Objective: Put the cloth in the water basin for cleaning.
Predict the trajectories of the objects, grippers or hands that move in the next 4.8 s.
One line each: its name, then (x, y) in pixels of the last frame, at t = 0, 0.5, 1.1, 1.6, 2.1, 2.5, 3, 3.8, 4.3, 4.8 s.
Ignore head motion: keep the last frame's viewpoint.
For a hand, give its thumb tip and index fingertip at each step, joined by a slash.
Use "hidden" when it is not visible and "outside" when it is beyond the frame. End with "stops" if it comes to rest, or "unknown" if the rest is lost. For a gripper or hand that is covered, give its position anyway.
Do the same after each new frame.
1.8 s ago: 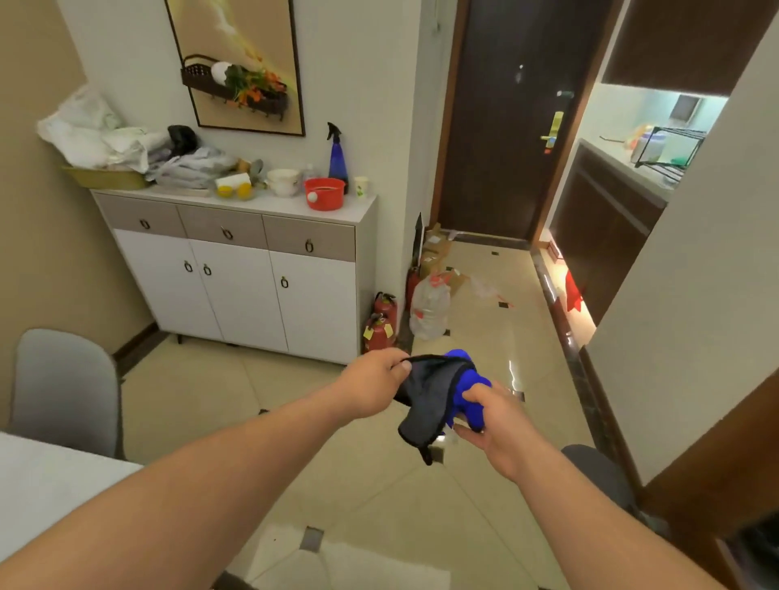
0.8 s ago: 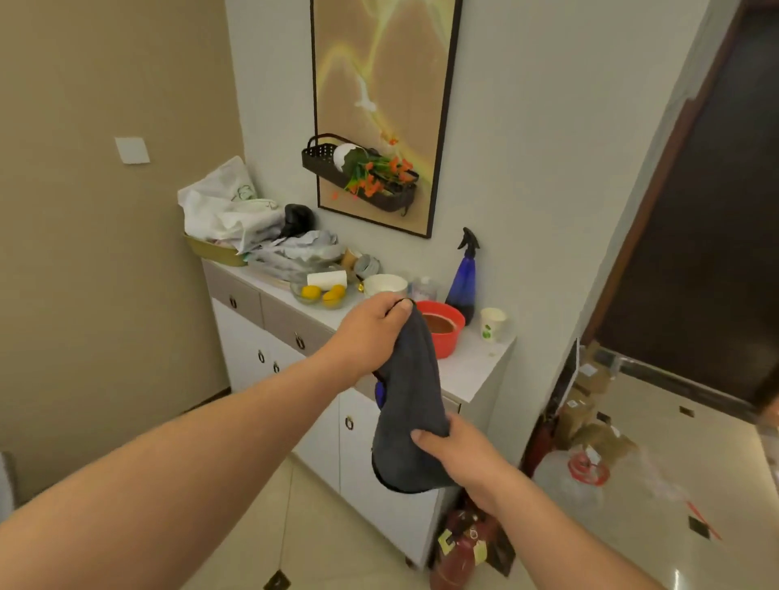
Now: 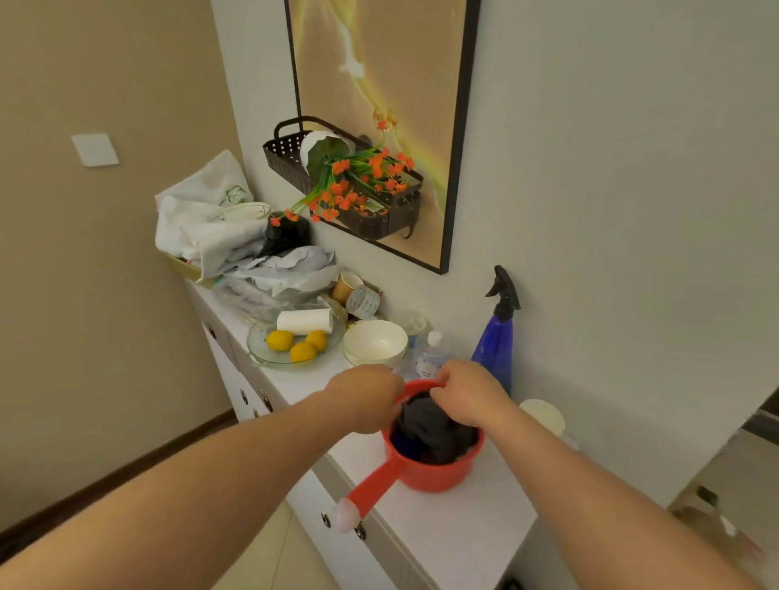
blue and dark grey cloth: (431, 428) (424, 435) (425, 444) (421, 434) (435, 400) (442, 383) (424, 440) (423, 436) (439, 378) (426, 437)
left hand: (397, 403)/(391, 404) (397, 440)/(405, 434) (411, 417)/(419, 421) (414, 396)/(406, 398) (421, 351)/(423, 355) (426, 321)/(430, 318) (408, 421)/(410, 423) (429, 413)/(410, 411) (429, 350)/(421, 355) (409, 429)/(418, 413)
right hand: (435, 391)/(439, 403) (423, 443)/(420, 428) (435, 424)/(426, 410) (420, 417)/(428, 409) (436, 377)/(463, 363) (455, 344)/(460, 343) (433, 430)/(427, 431) (430, 399)/(422, 401) (472, 300)/(470, 301) (433, 436)/(430, 422)

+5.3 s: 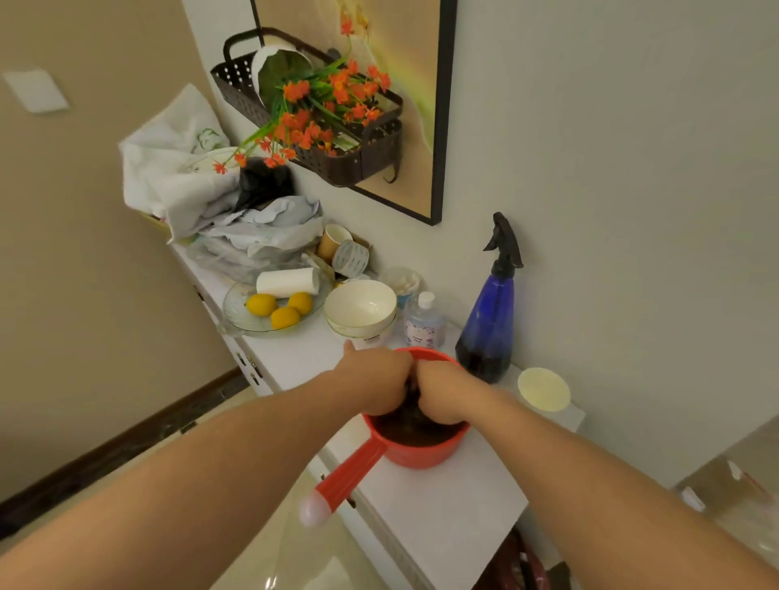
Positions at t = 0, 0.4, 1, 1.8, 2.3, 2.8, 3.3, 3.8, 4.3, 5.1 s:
blue and dark grey cloth: (411, 411) (408, 373) (394, 390) (416, 371) (411, 392) (405, 377) (412, 351) (403, 342) (405, 362) (439, 295)
left hand: (405, 383)/(405, 378) (393, 301)/(390, 296) (405, 310)/(434, 309) (390, 326)/(413, 307) (422, 363)/(428, 343) (396, 314)/(415, 315) (390, 260)/(390, 258) (391, 237)/(388, 259) (423, 261)/(437, 266) (421, 297)/(426, 298)
right hand: (422, 397)/(415, 387) (447, 349)/(415, 329) (411, 318)/(414, 285) (429, 308)/(437, 280) (429, 321)/(416, 320) (456, 333)/(467, 350) (467, 252)/(470, 239) (451, 262)/(448, 252) (424, 265)/(419, 271) (517, 245)/(511, 233)

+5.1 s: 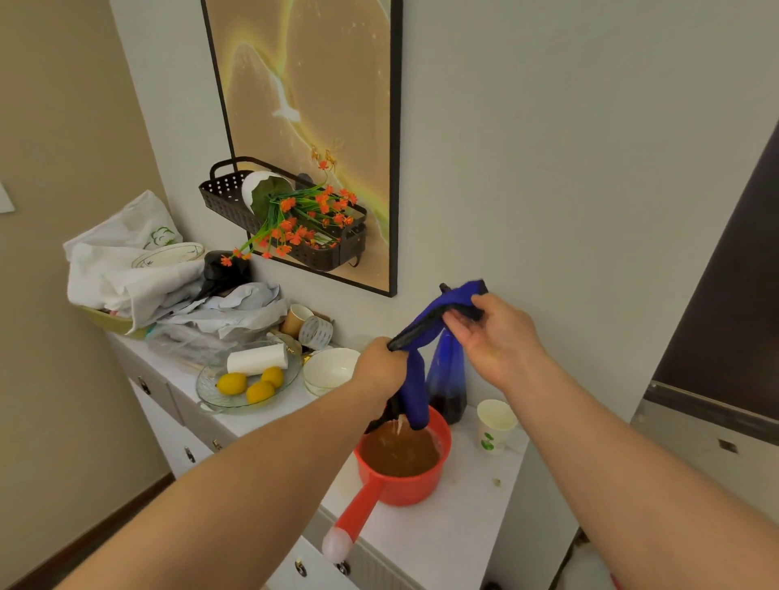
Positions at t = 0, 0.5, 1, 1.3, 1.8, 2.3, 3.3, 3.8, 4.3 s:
blue and dark grey cloth: (416, 344) (413, 369) (417, 373) (411, 379) (408, 402) (424, 380) (410, 408) (407, 400) (415, 378)
left hand: (401, 349)/(403, 350) (409, 351)/(413, 352) (417, 363)/(417, 345) (409, 346)/(402, 367) (406, 383)/(399, 397) (416, 380)/(410, 343) (403, 421)/(397, 413) (400, 424)/(391, 424) (403, 392)/(399, 382)
right hand: (466, 302)/(460, 295) (390, 407)/(407, 362) (404, 398)/(397, 381) (408, 398)/(403, 386) (421, 406)/(408, 371) (419, 394)/(418, 387) (421, 417)/(415, 405) (412, 398)/(407, 390) (420, 394)/(417, 373)

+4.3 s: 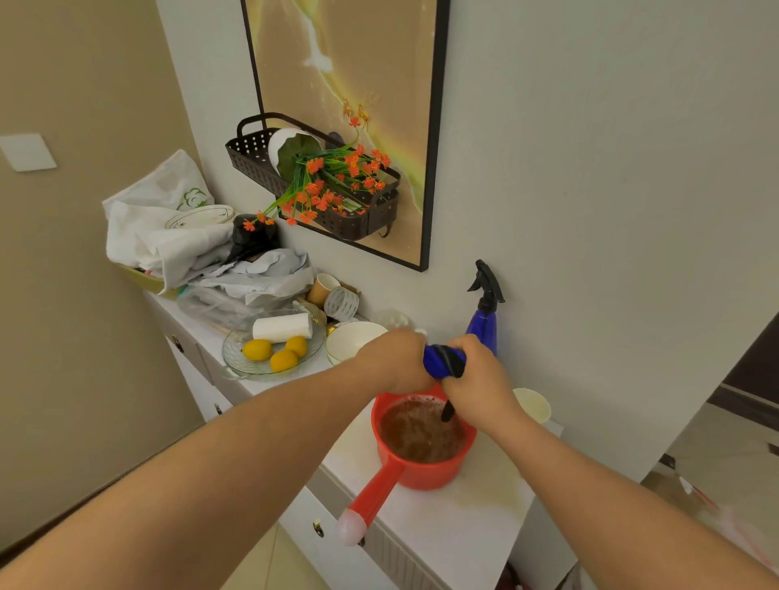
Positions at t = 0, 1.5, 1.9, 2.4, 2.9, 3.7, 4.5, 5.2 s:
blue and dark grey cloth: (443, 361) (438, 385) (435, 378) (437, 368) (461, 353) (443, 367) (433, 368) (430, 363)
left hand: (429, 375)/(425, 365) (426, 401)/(426, 392) (426, 405)/(417, 398) (426, 389)/(427, 364) (424, 365)/(465, 313) (422, 367)/(436, 351) (424, 406)/(418, 393) (449, 395)/(420, 393)
right hand: (446, 378)/(446, 356) (459, 383)/(451, 374) (454, 374)/(449, 368) (447, 376)/(439, 348) (456, 353)/(462, 360) (418, 398)/(437, 393) (454, 360)/(443, 342) (437, 351)/(435, 335)

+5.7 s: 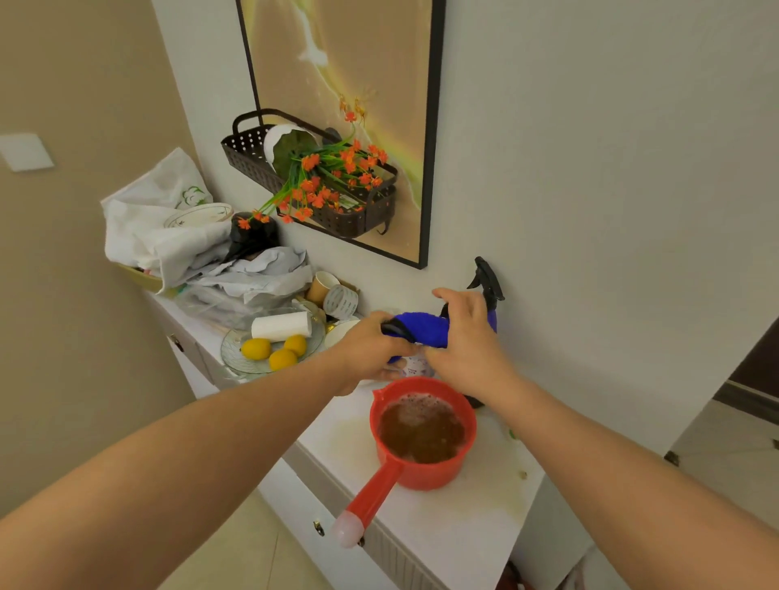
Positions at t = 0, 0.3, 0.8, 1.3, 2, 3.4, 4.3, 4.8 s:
blue and dark grey cloth: (421, 330) (402, 304) (322, 320) (247, 378) (241, 383) (518, 485) (469, 467) (453, 426)
red plastic water basin with handle: (421, 433) (421, 433) (421, 433) (421, 433) (421, 433) (394, 423) (371, 398) (344, 401)
left hand: (417, 350)/(407, 325) (381, 306)/(387, 274) (318, 270)/(321, 257) (257, 300)/(242, 330) (246, 347)/(257, 354) (365, 476)/(355, 499) (348, 450)/(336, 470) (314, 450)/(293, 476)
right hand: (427, 347)/(434, 291) (410, 317)/(427, 287) (340, 348)/(345, 334) (253, 348)/(243, 366) (262, 342)/(233, 316) (450, 475)/(463, 449) (390, 465)/(389, 445) (390, 424)/(392, 401)

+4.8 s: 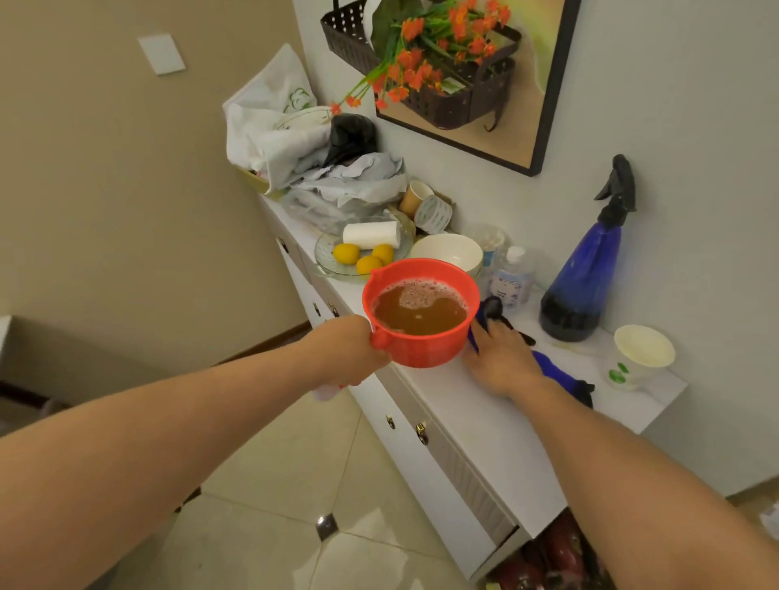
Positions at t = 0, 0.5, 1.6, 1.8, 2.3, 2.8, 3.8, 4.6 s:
blue and dark grey cloth: (536, 359) (496, 373) (589, 412) (587, 405) (580, 418) (518, 483) (477, 365) (447, 390)
red plastic water basin with handle: (420, 311) (410, 302) (475, 333) (489, 338) (499, 339) (500, 338) (492, 338) (492, 338)
left hand: (384, 348)/(363, 368) (372, 339)/(354, 359) (438, 368)/(416, 382) (455, 372)/(433, 385) (469, 371)/(453, 389) (476, 370)/(451, 370) (423, 292)/(437, 286) (438, 362)/(442, 364)
right hand: (466, 343)/(471, 323) (432, 380)/(418, 356) (520, 371)/(543, 358) (527, 392)/(559, 371) (573, 438)/(565, 406) (528, 476)/(504, 445) (488, 385)/(492, 368) (481, 393)/(474, 388)

